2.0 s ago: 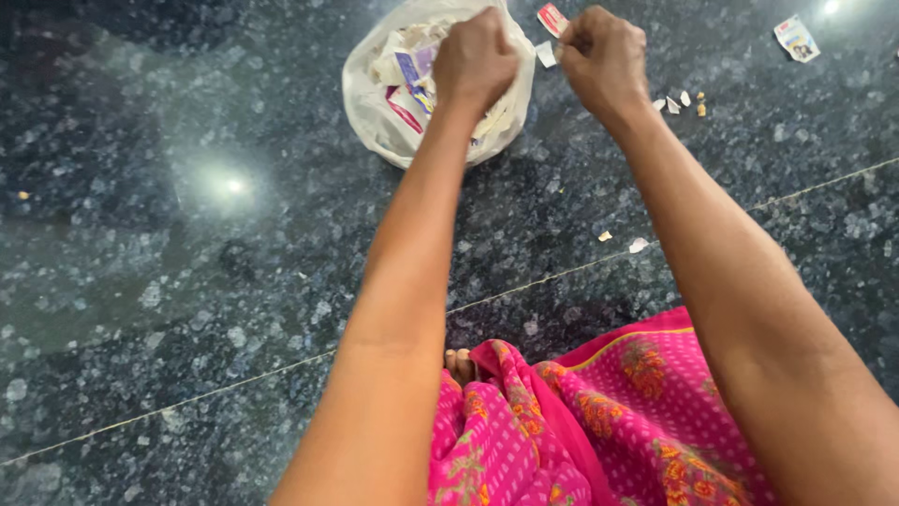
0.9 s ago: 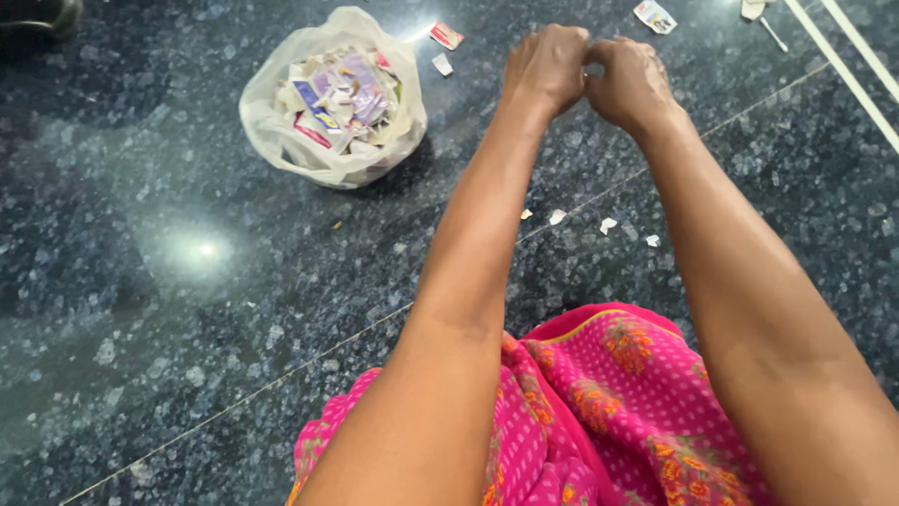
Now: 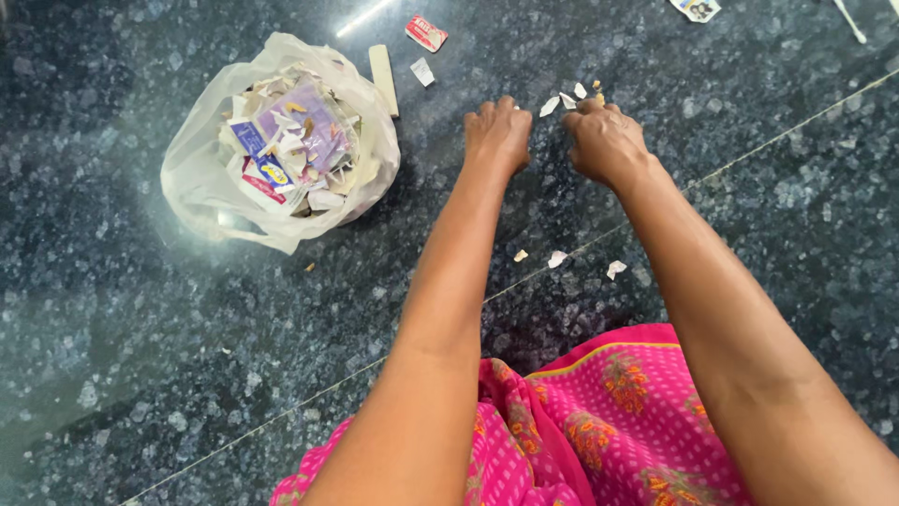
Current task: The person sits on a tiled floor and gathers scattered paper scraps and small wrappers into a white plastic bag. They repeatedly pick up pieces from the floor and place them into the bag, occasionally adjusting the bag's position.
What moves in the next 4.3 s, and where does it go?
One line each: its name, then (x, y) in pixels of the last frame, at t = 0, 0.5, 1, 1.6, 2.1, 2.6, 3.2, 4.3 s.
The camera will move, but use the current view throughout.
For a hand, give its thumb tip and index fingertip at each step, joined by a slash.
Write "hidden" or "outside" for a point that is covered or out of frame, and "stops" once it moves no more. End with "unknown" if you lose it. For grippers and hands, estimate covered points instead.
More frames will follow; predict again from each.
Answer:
white plastic bag: (281, 143) (281, 143) (281, 143) (289, 151) (306, 138) (264, 181) stops
cream paper strip: (384, 80) (384, 80) (384, 80) (384, 80) hidden hidden (373, 76) (476, 154)
small white paper scrap: (549, 105) (554, 112) (503, 105) hidden hidden hidden hidden hidden
left hand: (515, 151)/(518, 130) (513, 156)/(515, 146) (517, 117)/(518, 118) (292, 94)/(263, 65) (271, 100)/(276, 95) (390, 55)/(386, 13) (427, 95)/(398, 71) (478, 117)/(473, 142)
right hand: (582, 147)/(566, 124) (570, 153)/(553, 131) (533, 97)/(528, 89) (355, 126)/(342, 99) (315, 193)/(300, 166) (458, 82)/(449, 58) (434, 169)/(425, 157) (468, 140)/(476, 133)

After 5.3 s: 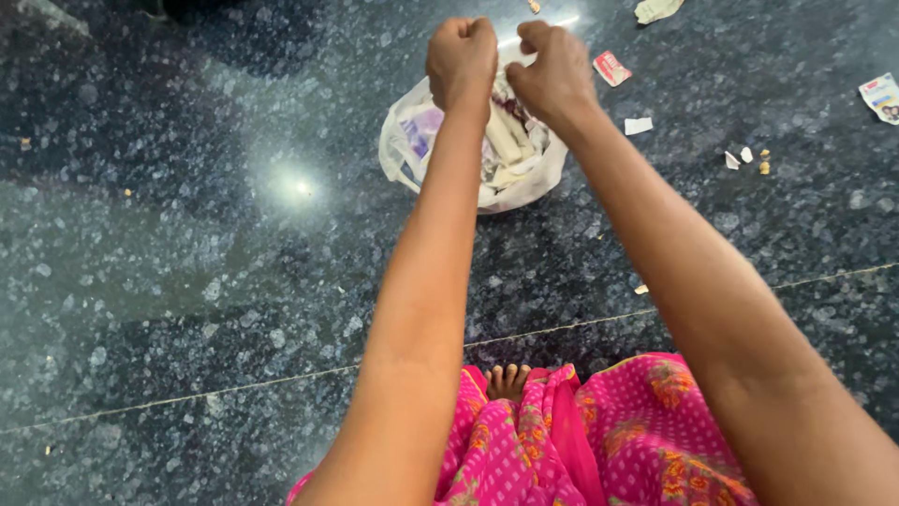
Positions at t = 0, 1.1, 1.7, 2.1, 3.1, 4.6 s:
small red wrapper: (611, 67) (611, 67) (619, 76) (628, 127) (652, 152) (470, 173)
white rectangular paper piece: (638, 126) (638, 126) (638, 126) (672, 154) hidden hidden
left hand: (480, 25)/(479, 36) (623, 134)/(624, 97) (603, 138)/(608, 104) (606, 175)/(615, 166) (632, 155)/(629, 153) (655, 169)/(663, 171)
right hand: (518, 66)/(524, 33) (613, 193)/(611, 155) (614, 190)/(609, 166) (639, 203)/(633, 186) (646, 197)/(640, 161) (727, 232)/(721, 202)

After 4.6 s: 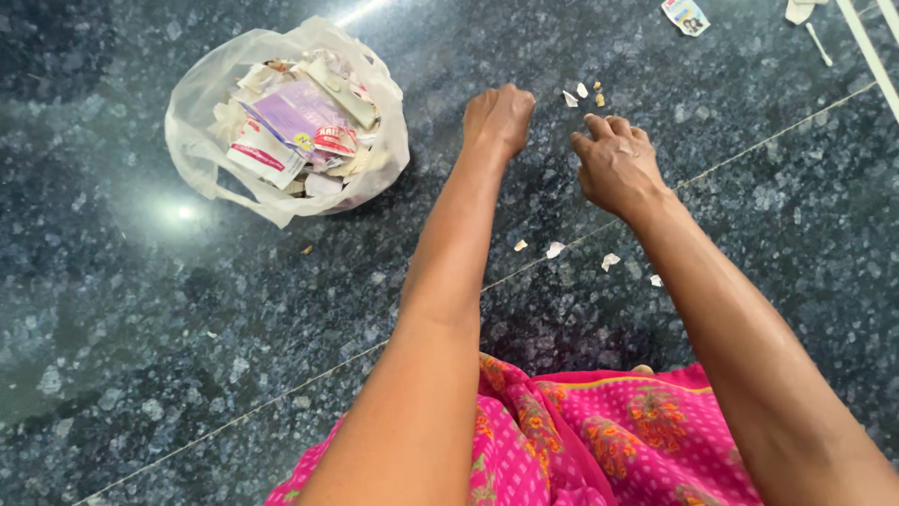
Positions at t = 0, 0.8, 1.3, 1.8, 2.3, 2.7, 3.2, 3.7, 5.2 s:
white rectangular paper piece: hidden hidden (404, 185) (404, 185) (479, 107) hidden hidden hidden (294, 166)
left hand: (510, 118)/(518, 119) (524, 104)/(522, 100) outside (566, 94)/(563, 97) (492, 130)/(492, 119) (493, 150)/(498, 154) (442, 105)/(438, 90) (348, 82)/(353, 73) (554, 151)/(554, 147)
right hand: (587, 167)/(575, 138) (513, 89)/(497, 101) outside (584, 95)/(572, 90) (528, 134)/(509, 106) (509, 158)/(507, 152) (446, 110)/(445, 96) (468, 102)/(466, 82) (578, 162)/(569, 147)

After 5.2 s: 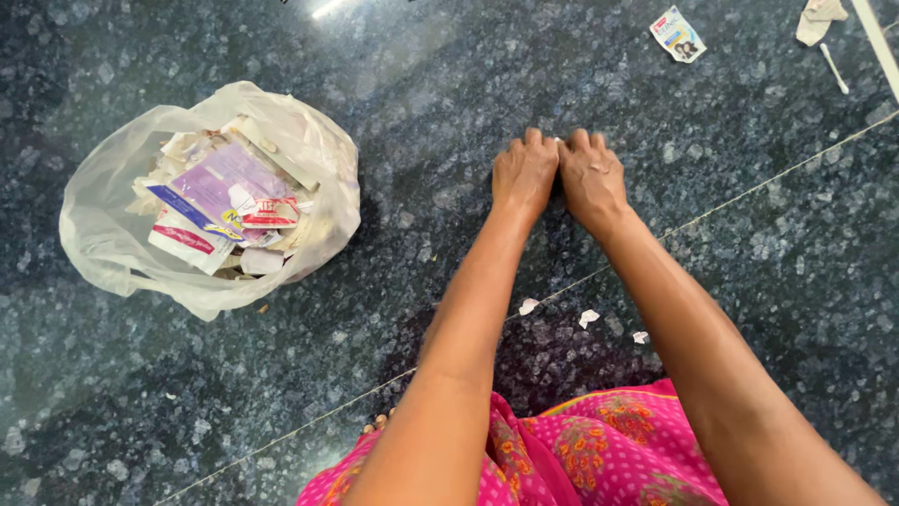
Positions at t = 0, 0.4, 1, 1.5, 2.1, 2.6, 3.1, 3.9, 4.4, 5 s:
left hand: (542, 155)/(542, 150) (541, 170)/(539, 171) (564, 152)/(565, 156) (406, 83)/(392, 97) (417, 93)/(423, 77) (581, 205)/(579, 201) (591, 265)/(594, 261) (592, 235)/(595, 225) (356, 153)/(348, 122) (530, 221)/(534, 217)
right hand: (569, 166)/(558, 150) (555, 178)/(556, 175) (573, 160)/(570, 159) (398, 109)/(387, 97) (443, 147)/(445, 128) (620, 236)/(623, 215) (647, 306)/(647, 283) (604, 231)/(604, 225) (367, 155)/(374, 150) (557, 237)/(553, 226)

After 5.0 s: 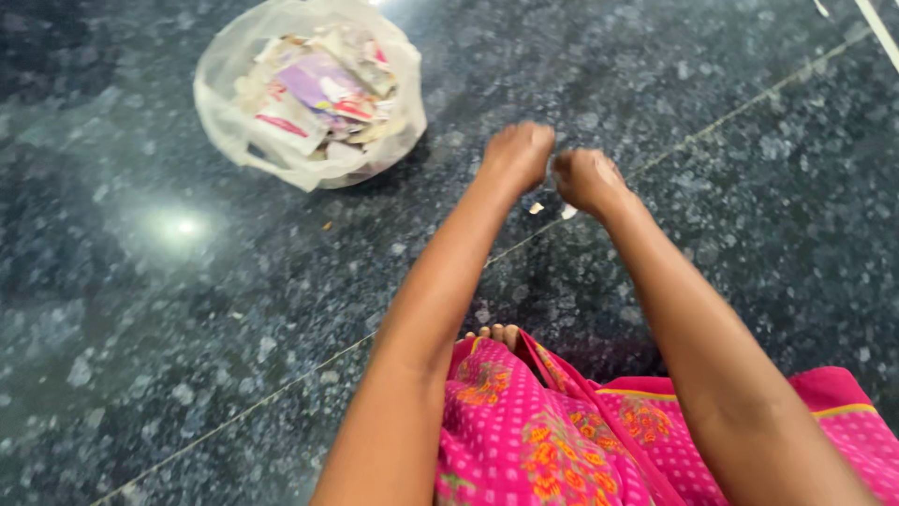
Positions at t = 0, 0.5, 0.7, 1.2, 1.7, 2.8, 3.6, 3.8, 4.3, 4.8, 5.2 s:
white plastic bag: (310, 91) (310, 91) (310, 91) (310, 91) (311, 94) (283, 81) (277, 106) stops
pinkish white paper scrap: (569, 211) (554, 190) (548, 196) hidden hidden hidden hidden hidden hidden hidden hidden
left hand: (536, 155)/(540, 152) (522, 185)/(526, 181) (518, 199)/(522, 195) (393, 66)/(381, 59) (348, 38)/(349, 35) (395, 45)/(389, 45) outside outside outside outside (282, 12)/(288, 1)
right hand: (561, 174)/(557, 166) (561, 188)/(564, 188) (554, 195)/(556, 192) (432, 75)/(432, 66) (462, 73)/(463, 54) (473, 86)/(472, 71) (423, 67)/(418, 53) (413, 68)/(409, 52) (395, 55)/(387, 41) (350, 26)/outside (328, 20)/outside

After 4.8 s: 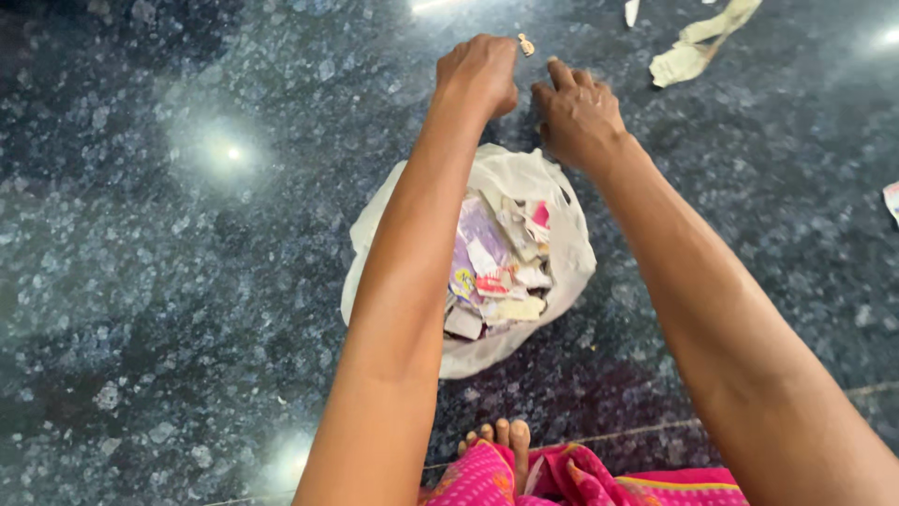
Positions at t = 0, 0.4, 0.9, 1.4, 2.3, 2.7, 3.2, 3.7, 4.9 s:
small tan wrapper scrap: (525, 45) (511, 46) hidden hidden (620, 332) (624, 311) (630, 280) (636, 246) hidden
left hand: (493, 86)/(505, 64) (483, 92)/(492, 80) (523, 85)/(529, 77) (536, 100)/(544, 93) (481, 139)/(491, 129) (501, 139)/(509, 131) (579, 156)/(587, 149) (621, 214)/(622, 216) (614, 146)/(604, 135)
right hand: (546, 130)/(537, 92) (521, 108)/(509, 63) (590, 188)/(588, 179) (631, 276)/(632, 268) (634, 285)/(639, 285) (618, 318)/(621, 303) (648, 276)/(644, 263) (636, 249)/(650, 239) (602, 226)/(612, 229)

